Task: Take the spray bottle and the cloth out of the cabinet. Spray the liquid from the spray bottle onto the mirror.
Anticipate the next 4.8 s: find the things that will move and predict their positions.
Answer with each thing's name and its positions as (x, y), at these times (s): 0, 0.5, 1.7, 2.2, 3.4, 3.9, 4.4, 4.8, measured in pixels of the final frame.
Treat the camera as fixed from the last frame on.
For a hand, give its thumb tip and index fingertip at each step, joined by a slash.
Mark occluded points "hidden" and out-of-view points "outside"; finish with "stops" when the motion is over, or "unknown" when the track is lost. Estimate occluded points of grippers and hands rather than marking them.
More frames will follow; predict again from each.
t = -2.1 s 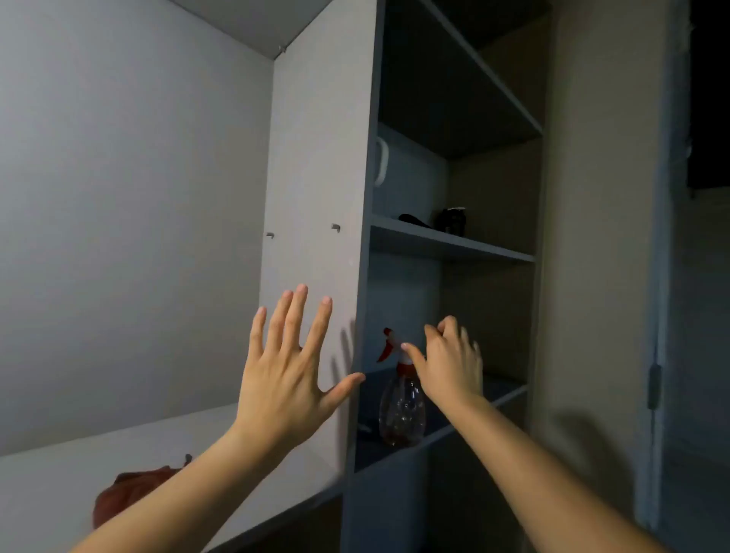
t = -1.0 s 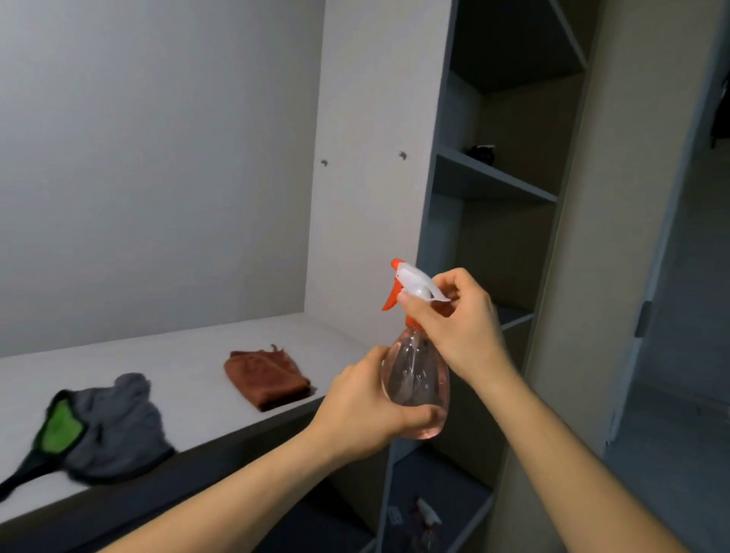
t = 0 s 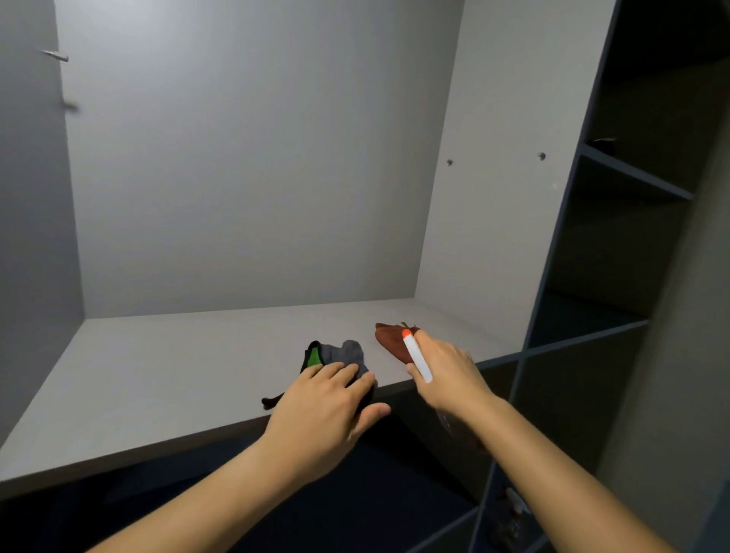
clear spray bottle with red and white trigger: (443, 396) (486, 406) hidden hidden hidden hidden hidden hidden
gray and green cloth: (334, 365) (355, 396) hidden hidden hidden hidden hidden hidden
reddish-brown cloth: (396, 341) (431, 360) hidden hidden hidden hidden hidden hidden
left hand: (388, 396)/(372, 382) (394, 356)/(402, 344) unknown
right hand: (405, 366)/(412, 340) (466, 358)/(461, 342) unknown

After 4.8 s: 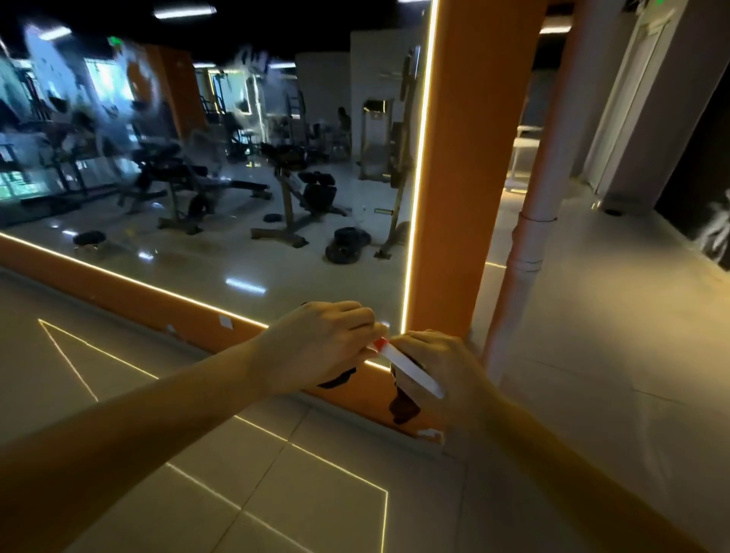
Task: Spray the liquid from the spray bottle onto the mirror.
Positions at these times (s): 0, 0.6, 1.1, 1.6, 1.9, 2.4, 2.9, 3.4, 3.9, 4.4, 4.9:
clear spray bottle with red and white trigger: (422, 391) (403, 369) (423, 442) (396, 423) (380, 392) (373, 345) (372, 287) (368, 230) (361, 168) (334, 120) (287, 135)
gray and green cloth: (336, 374) (357, 371) (393, 456) (393, 487) (393, 487) (393, 487) (393, 487) hidden hidden hidden hidden
reddish-brown cloth: (404, 405) (389, 389) (414, 458) (407, 471) (407, 471) (407, 471) (407, 471) hidden hidden hidden hidden
left hand: (371, 356)/(378, 339) (364, 337)/(366, 329) (390, 427)/(391, 416) (390, 446)/(394, 428) (382, 409)/(381, 399) (376, 365)/(376, 350) (375, 307)/(374, 291) (368, 251)/(370, 239) (359, 190)/(363, 179) (326, 130)/(327, 141) (281, 146)/(289, 151)
right hand: (386, 360)/(387, 355) (385, 348)/(386, 345) (418, 421)/(417, 420) (392, 393)/(392, 396) (376, 361)/(377, 368) (365, 312)/(367, 317) (366, 245)/(366, 254) (362, 181)/(360, 187) (357, 109)/(356, 114) (332, 59)/(336, 67) (278, 83)/(280, 93)

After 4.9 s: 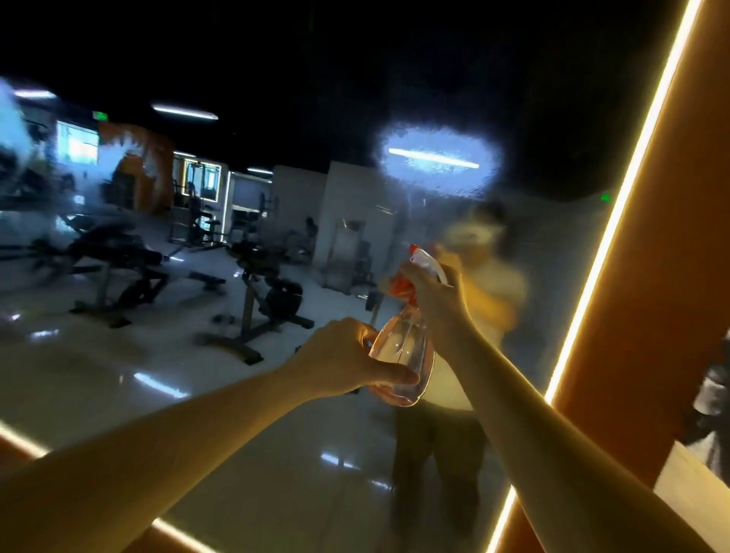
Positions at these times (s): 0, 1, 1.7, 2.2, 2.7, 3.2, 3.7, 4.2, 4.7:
clear spray bottle with red and white trigger: (406, 342) (326, 513) (338, 416) (359, 289) (323, 277) (269, 364) (223, 421) (172, 388) (115, 306)
left hand: (417, 377)/(393, 358) (333, 547)/(309, 531) (348, 453)/(330, 441) (366, 317)/(342, 316) (347, 298)/(318, 298) (278, 381)/(267, 377) (225, 436)/(213, 438) (185, 408)/(165, 401) (110, 320)/(119, 323)
right hand: (402, 260)/(399, 272) (327, 427)/(321, 437) (336, 346)/(328, 365) (360, 224)/(357, 240) (307, 210)/(309, 201) (258, 308)/(249, 314) (215, 365)/(211, 374) (162, 326)/(176, 328) (111, 331)/(113, 315)

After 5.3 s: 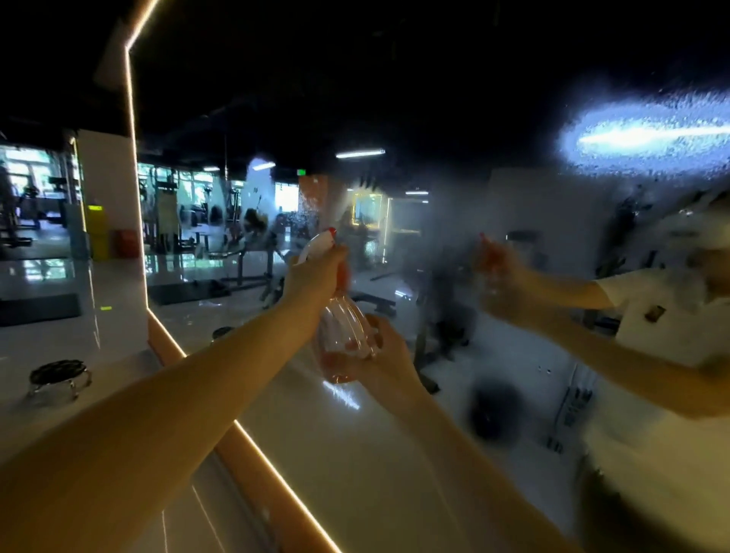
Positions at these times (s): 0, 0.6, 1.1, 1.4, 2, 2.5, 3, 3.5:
clear spray bottle with red and white trigger: (340, 322) (315, 278) (277, 349) (272, 399) (269, 456) (255, 433) (233, 369) (215, 318)
left hand: (346, 246)/(337, 254) (320, 209)/(321, 217) (291, 285)/(288, 299) (287, 327)/(286, 349) (268, 388)/(271, 404) (260, 381)/(259, 391) (244, 325)/(242, 332) (224, 271)/(228, 281)
right hand: (320, 366)/(347, 324) (307, 305)/(324, 277) (276, 379)/(283, 355) (271, 429)/(277, 393) (268, 482)/(274, 452) (250, 447)/(263, 430) (223, 383)/(241, 371) (209, 330)/(229, 319)

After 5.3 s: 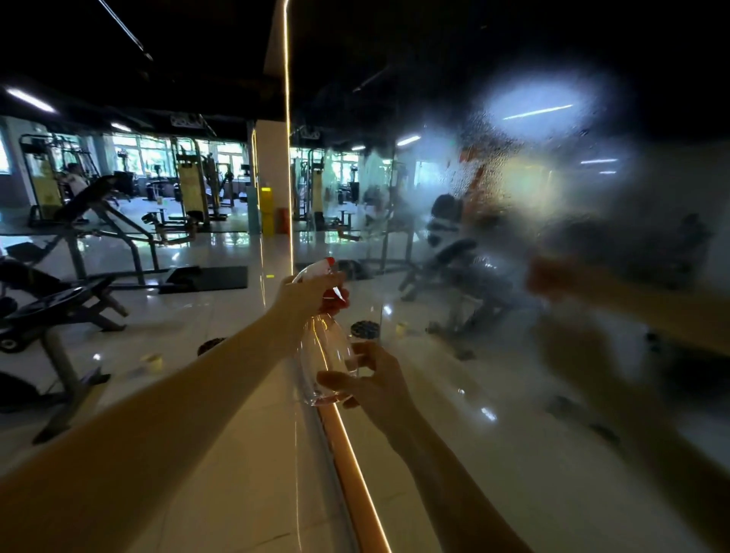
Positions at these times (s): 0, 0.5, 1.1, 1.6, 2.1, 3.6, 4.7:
clear spray bottle with red and white trigger: (326, 348) (317, 408) (314, 456) (295, 423) (284, 349) (287, 220) (281, 291)
right hand: (321, 378)/(343, 351) (317, 440)/(328, 409) (306, 482)/(325, 457) (281, 437)/(306, 422) (273, 359)/(296, 350) (280, 224)/(296, 218) (277, 299)/(285, 290)

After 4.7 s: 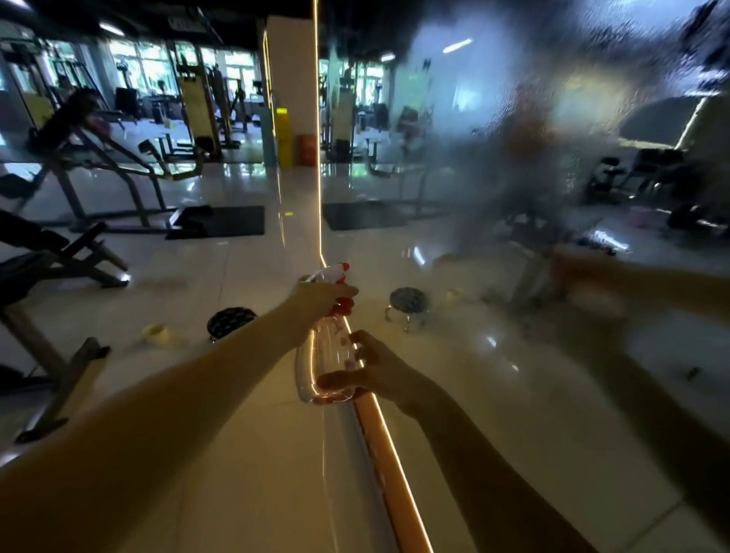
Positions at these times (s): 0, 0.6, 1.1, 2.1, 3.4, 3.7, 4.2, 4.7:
clear spray bottle with red and white trigger: (327, 348) (336, 365) (331, 303) (311, 180) (297, 169) (299, 194) (299, 227) (308, 239)
left hand: (354, 286)/(349, 286) (359, 312)/(353, 312) (346, 260)/(345, 263) (327, 130)/(328, 135) (311, 132)/(311, 135) (310, 160)/(312, 167) (310, 198)/(313, 203) (315, 210)/(314, 218)
right hand: (321, 384)/(334, 345) (334, 386)/(340, 361) (320, 313)/(338, 302) (299, 193)/(326, 182) (289, 181)/(307, 172) (292, 203)/(306, 195) (296, 237)/(303, 225) (306, 244)/(312, 239)

